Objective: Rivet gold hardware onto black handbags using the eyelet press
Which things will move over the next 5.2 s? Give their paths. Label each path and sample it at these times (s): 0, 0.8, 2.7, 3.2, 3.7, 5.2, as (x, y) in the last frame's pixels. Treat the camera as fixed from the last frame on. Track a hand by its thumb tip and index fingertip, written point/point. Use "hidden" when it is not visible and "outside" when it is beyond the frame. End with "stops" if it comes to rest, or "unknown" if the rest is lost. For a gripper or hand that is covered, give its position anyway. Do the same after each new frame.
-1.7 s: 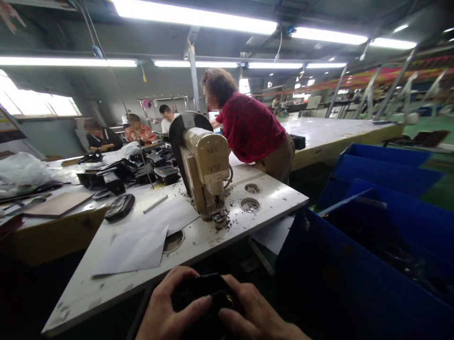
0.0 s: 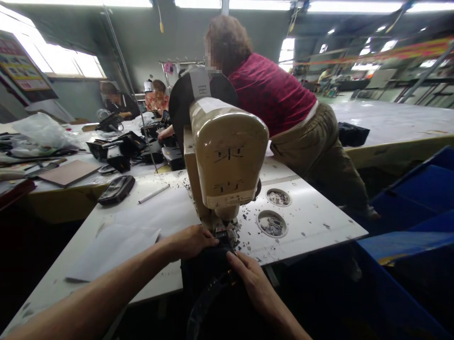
black handbag with gold hardware and wrapped handle: (211, 279) (209, 261) (209, 258) (209, 260) (211, 269) outside
left hand: (220, 240)/(215, 251) (224, 230)/(230, 222) unknown
right hand: (228, 252)/(226, 267) (229, 238)/(226, 258) (229, 236)/(230, 257) (228, 239)/(224, 256) (229, 245)/(222, 259) outside/(272, 302)

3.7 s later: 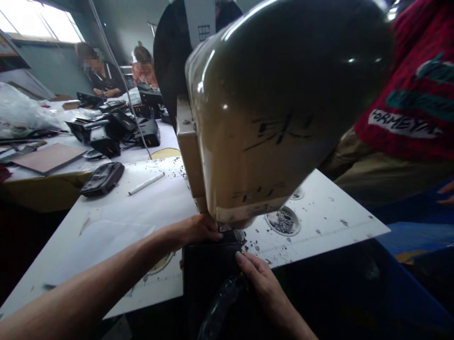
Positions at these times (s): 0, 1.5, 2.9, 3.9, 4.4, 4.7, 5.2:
black handbag with gold hardware and wrapped handle: (215, 281) outside outside outside outside outside outside
left hand: (227, 241)/(212, 249) outside outside outside (236, 339)/(240, 318) (241, 334)/(237, 316) (242, 304)/(233, 295)
right hand: (237, 253)/(229, 267) outside/(290, 319) outside outside/(257, 334) outside/(251, 311) outside/(252, 303) (252, 321)/(244, 289)

